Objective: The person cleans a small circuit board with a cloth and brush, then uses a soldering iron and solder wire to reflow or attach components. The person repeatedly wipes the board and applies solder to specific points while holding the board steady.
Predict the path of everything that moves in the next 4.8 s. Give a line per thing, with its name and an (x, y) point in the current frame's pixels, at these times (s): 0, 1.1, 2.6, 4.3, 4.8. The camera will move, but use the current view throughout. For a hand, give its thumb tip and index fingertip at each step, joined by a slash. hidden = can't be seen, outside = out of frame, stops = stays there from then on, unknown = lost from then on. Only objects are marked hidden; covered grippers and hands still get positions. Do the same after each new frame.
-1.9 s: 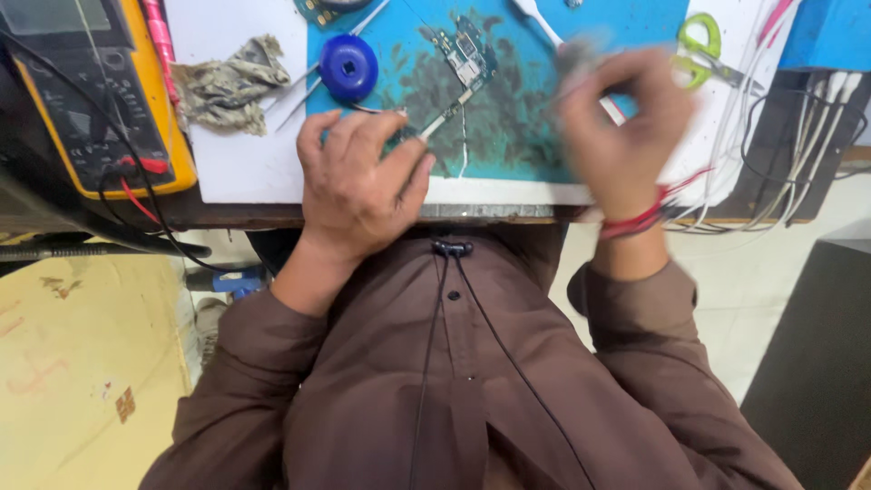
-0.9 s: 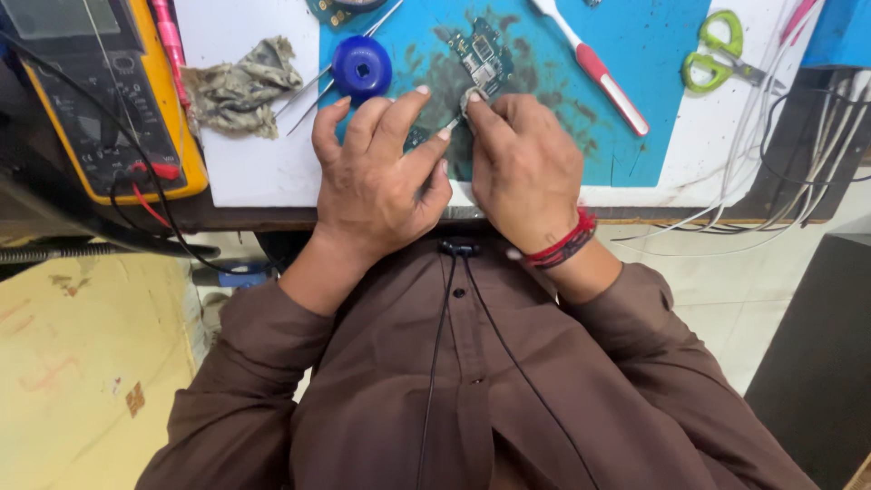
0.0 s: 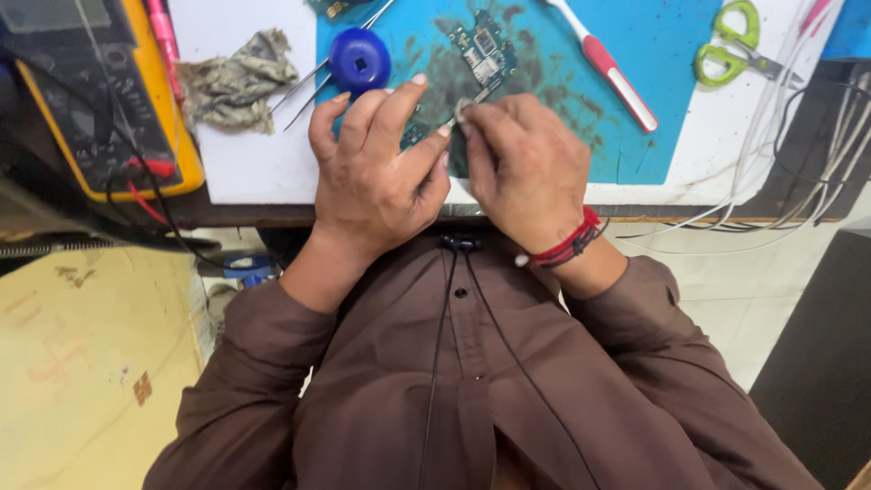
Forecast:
small grey cloth: (463, 114) (467, 112) (681, 5) stops
red and white toothbrush: (596, 53) (596, 53) (526, 103) (584, 61) (594, 69)
left hand: (433, 157)/(437, 139) (432, 143)/(405, 90) (410, 141)/(363, 86) (421, 141)/(386, 96) unknown
right hand: (467, 130)/(465, 115) (470, 134)/(470, 119) (528, 123)/(517, 99) (583, 102)/(582, 85) (514, 163)/(522, 153)

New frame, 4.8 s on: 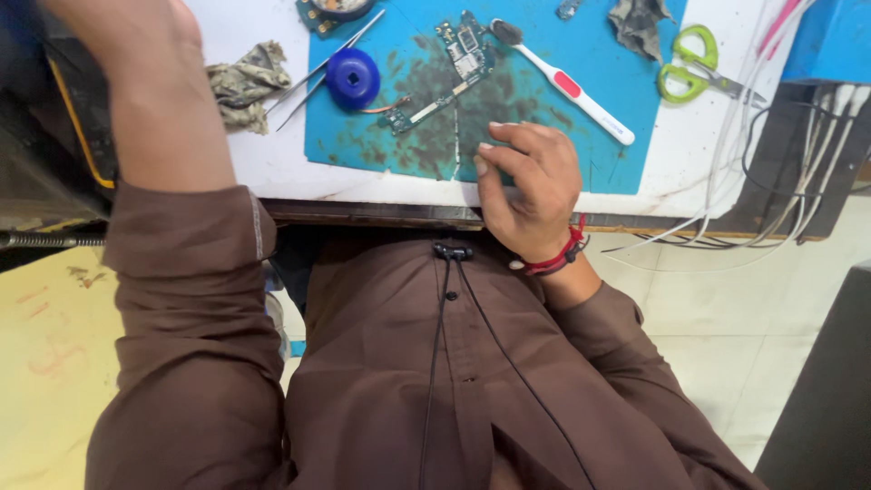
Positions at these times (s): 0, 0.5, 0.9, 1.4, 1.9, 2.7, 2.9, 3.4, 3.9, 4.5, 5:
soldering iron: hidden hidden (522, 141) (623, 135) (510, 197) (506, 188) (507, 187) (507, 190) stops
right hand: (483, 163)/(487, 151) (475, 167)/(483, 150) (497, 133)/(522, 103) (613, 102)/(625, 84) (470, 157)/(484, 146) (464, 154)/(479, 141) stops

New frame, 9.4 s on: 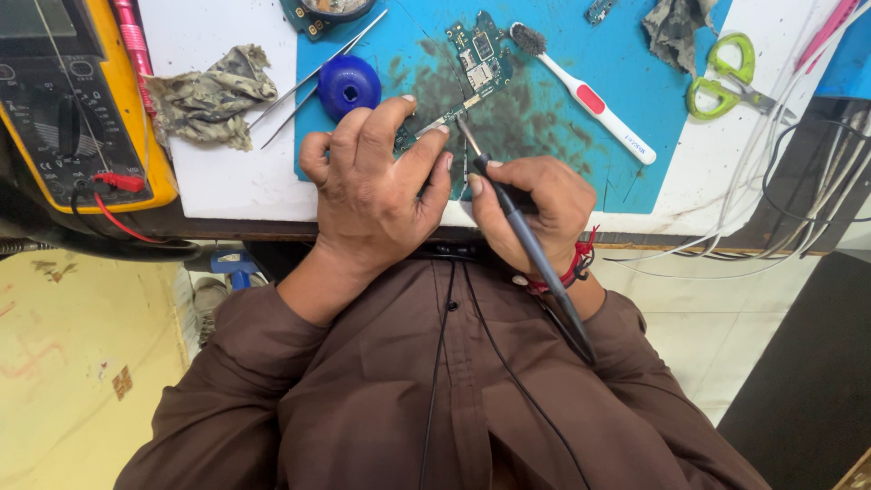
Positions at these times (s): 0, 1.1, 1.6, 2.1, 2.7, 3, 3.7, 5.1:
green L-shaped circuit board: (474, 97) (467, 98) (468, 94) (477, 92) (477, 92) (477, 92) (453, 78) (412, 102)
soldering iron: (517, 222) (589, 221) (587, 248) (548, 237) (510, 231) (509, 228) (474, 219) (542, 209)
round blue solder wick spool: (348, 88) (348, 88) (348, 88) (348, 88) (336, 77) (323, 74) (280, 81) (339, 46)
left hand: (440, 161)/(434, 138) (442, 169)/(432, 145) (437, 169)/(429, 142) (365, 122)/(329, 71) (359, 112)/(321, 62) (352, 109)/(288, 63) (309, 122)/(220, 78) (440, 156)/(429, 123)
right hand: (475, 179)/(494, 171) (539, 162)/(548, 164) (537, 196)/(541, 186) (505, 193)/(515, 174) (460, 185)/(476, 171) (461, 184)/(468, 162) (453, 194)/(443, 154) (509, 168)/(520, 150)

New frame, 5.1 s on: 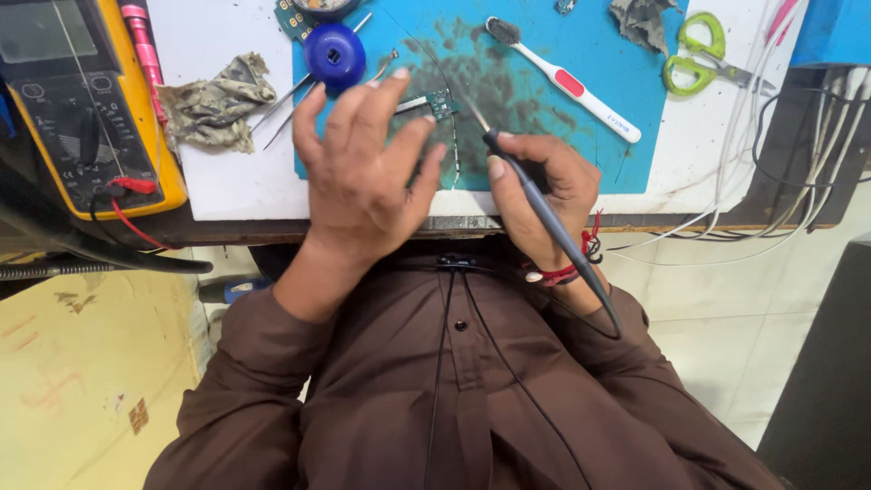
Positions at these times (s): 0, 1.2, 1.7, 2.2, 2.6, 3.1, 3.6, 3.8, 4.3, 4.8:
green L-shaped circuit board: (406, 105) (407, 109) (407, 108) (407, 108) (406, 108) (404, 103) (371, 127) (376, 129) (395, 138) (413, 144)
soldering iron: (532, 196) (531, 194) (531, 194) (532, 195) (531, 194) (557, 188) (587, 224) (591, 226) (607, 192) (591, 211)
right hand: (498, 159)/(507, 141) (482, 151)/(497, 147) (481, 151)/(496, 147) (482, 151)/(497, 147) (482, 150)/(497, 146) (510, 140)/(523, 135) (536, 184)/(528, 171) (532, 191)/(523, 175) (551, 145)/(555, 149) (546, 151)/(555, 156)

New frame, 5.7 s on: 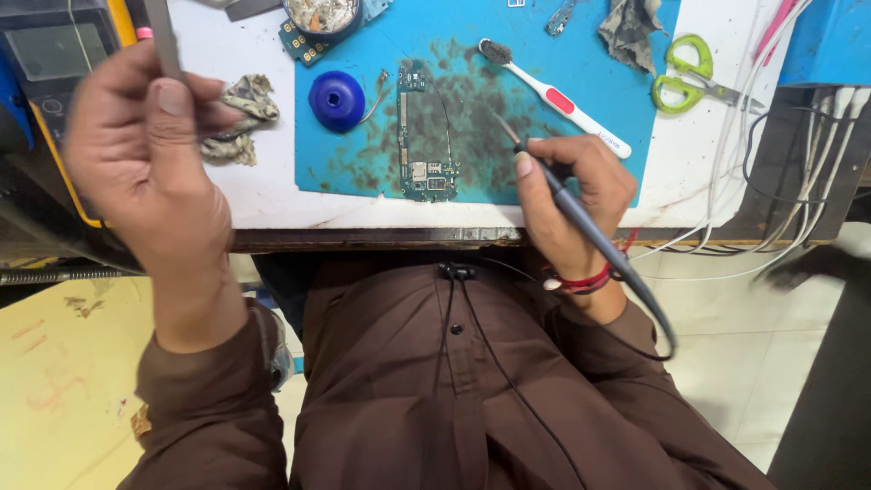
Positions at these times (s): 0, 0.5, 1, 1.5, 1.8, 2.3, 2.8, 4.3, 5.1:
soldering iron: (568, 204) (551, 197) (547, 195) (544, 194) (545, 197) (543, 194) (512, 160) (493, 155) (494, 159)
metal tweezers: (165, 41) hidden hidden hidden hidden (345, 114) (327, 99) (318, 124) (335, 116)
left hand: (170, 75)/(169, 49) outside outside outside outside (380, 103)/(372, 92) (367, 84)/(352, 79) (356, 96)/(343, 91) (364, 96)/(351, 92)
right hand: (524, 157)/(536, 147) (511, 156)/(520, 145) (505, 157)/(516, 146) (503, 156)/(514, 145) (504, 157)/(515, 146) (500, 155)/(513, 141) (457, 124)/(470, 109) (440, 120)/(453, 102) (439, 123)/(452, 105)

